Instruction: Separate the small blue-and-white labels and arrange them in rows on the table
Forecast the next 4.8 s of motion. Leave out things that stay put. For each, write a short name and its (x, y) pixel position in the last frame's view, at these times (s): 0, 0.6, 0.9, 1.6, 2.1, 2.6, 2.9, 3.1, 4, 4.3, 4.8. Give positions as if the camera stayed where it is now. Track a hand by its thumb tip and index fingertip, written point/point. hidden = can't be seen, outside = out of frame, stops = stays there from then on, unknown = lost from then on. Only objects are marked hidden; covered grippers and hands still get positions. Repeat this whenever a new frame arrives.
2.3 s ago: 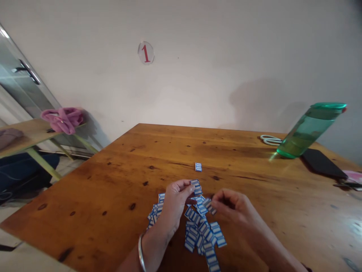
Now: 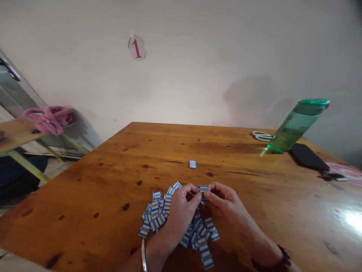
small stack of blue-and-white labels: (203, 191) (209, 196) (210, 198) (212, 200) (212, 201) (213, 203) (213, 204) (213, 203) (211, 202) (212, 204) (213, 205)
left hand: (205, 193)/(202, 198) (212, 197)/(205, 199) (213, 200)/(205, 202) (213, 201)/(206, 204) (213, 202)/(206, 204) (214, 202)/(207, 205) (215, 205)/(207, 207) (216, 205)/(208, 206) (214, 203)/(206, 205) (215, 205)/(208, 206) (216, 207)/(208, 209)
right hand: (205, 191)/(208, 196) (211, 197)/(209, 202) (211, 199)/(208, 201) (213, 201)/(208, 202) (213, 201)/(209, 202) (215, 202)/(211, 201) (215, 203)/(211, 203) (214, 202)/(210, 201) (212, 201)/(210, 203) (214, 202)/(212, 204) (214, 203)/(211, 205)

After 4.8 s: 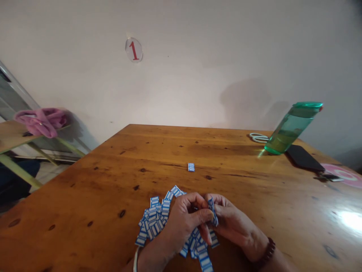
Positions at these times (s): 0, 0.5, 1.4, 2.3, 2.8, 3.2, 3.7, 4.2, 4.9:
small stack of blue-and-white labels: (213, 211) (203, 195) (202, 194) (206, 197) (203, 193) (209, 192) (208, 192) (206, 193) (201, 194)
left hand: (215, 213)/(207, 215) (207, 198)/(203, 198) (202, 195)/(199, 199) (207, 197)/(201, 201) (198, 194)/(197, 196) (197, 193)/(202, 197) (201, 194)/(200, 203) (200, 191)/(199, 200) (202, 194)/(199, 199)
right hand: (213, 208)/(210, 211) (204, 196)/(206, 200) (203, 194)/(201, 200) (208, 197)/(208, 205) (200, 195)/(201, 199) (204, 192)/(203, 196) (206, 190)/(204, 194) (207, 191)/(204, 193) (203, 195)/(204, 198)

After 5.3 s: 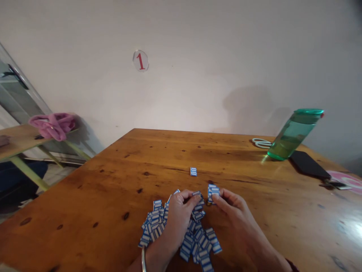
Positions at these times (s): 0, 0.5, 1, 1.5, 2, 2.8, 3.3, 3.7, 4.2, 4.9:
small stack of blue-and-white labels: (213, 193) (209, 196) (210, 196) (216, 193) (207, 199) (207, 197) (207, 200) (203, 199) (202, 201) (204, 203)
left hand: (202, 195)/(203, 202) (207, 200)/(208, 211) (209, 205)/(203, 217) (209, 205)/(205, 217) (210, 205)/(204, 218) (208, 200)/(206, 209) (213, 204)/(209, 210) (208, 197)/(209, 206) (208, 198)/(209, 204) (212, 202)/(213, 203)
right hand: (212, 195)/(211, 200) (209, 197)/(212, 202) (211, 197)/(215, 202) (216, 195)/(219, 199) (207, 202)/(208, 207) (207, 197)/(211, 202) (207, 201)/(208, 203) (206, 198)/(200, 199) (211, 213)/(200, 186) (211, 211)/(198, 194)

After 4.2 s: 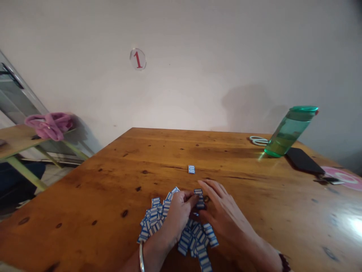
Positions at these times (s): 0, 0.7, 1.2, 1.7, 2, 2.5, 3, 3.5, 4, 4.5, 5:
small stack of blue-and-white labels: (199, 197) (201, 199) (193, 192) (175, 182) (173, 181) (173, 182) (181, 185) (192, 193) (198, 196) (197, 197) (206, 193)
left hand: (205, 194)/(206, 200) (209, 198)/(210, 199) (200, 191)/(198, 194) (179, 181)/(175, 182) (176, 180)/(174, 182) (177, 181)/(175, 183) (184, 183)/(183, 185) (199, 192)/(200, 196) (201, 197)/(205, 199) (200, 197)/(199, 198) (207, 228)/(204, 198)
right hand: (208, 209)/(197, 183) (209, 207)/(196, 190) (198, 210)/(193, 186) (202, 204)/(200, 210) (197, 226)/(191, 231) (190, 238)/(184, 239) (199, 199)/(201, 210) (204, 194)/(209, 211) (198, 197)/(204, 210) (200, 197)/(202, 200) (208, 189)/(210, 194)

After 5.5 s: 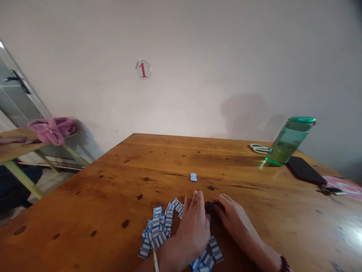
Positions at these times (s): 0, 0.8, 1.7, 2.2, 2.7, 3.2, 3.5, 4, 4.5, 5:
left hand: (205, 215)/(203, 193) (203, 232)/(203, 199) (206, 236)/(200, 203) (207, 236)/(200, 204) (207, 235)/(201, 203) (209, 235)/(202, 202) (207, 226)/(202, 198) (209, 207)/(206, 206) (207, 205)/(205, 208) (206, 205)/(206, 209)
right hand: (215, 203)/(213, 209) (213, 206)/(209, 211) (212, 205)/(210, 210) (212, 205)/(210, 211) (212, 205)/(210, 210) (213, 206)/(212, 212) (213, 204)/(211, 211) (208, 202)/(209, 208) stops

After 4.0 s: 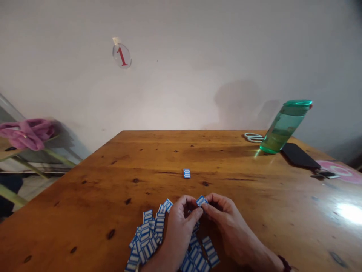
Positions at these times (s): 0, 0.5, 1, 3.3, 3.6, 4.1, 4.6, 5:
small stack of blue-and-white labels: (201, 201) (199, 203) (201, 205) hidden hidden (198, 172) stops
left hand: (202, 208)/(199, 207) (200, 206)/(198, 209) (199, 206)/(199, 211) (217, 242)/(220, 245) (214, 239)/(217, 243) (189, 200)/(195, 202) (170, 185)/(176, 189) (163, 202)/(167, 199)

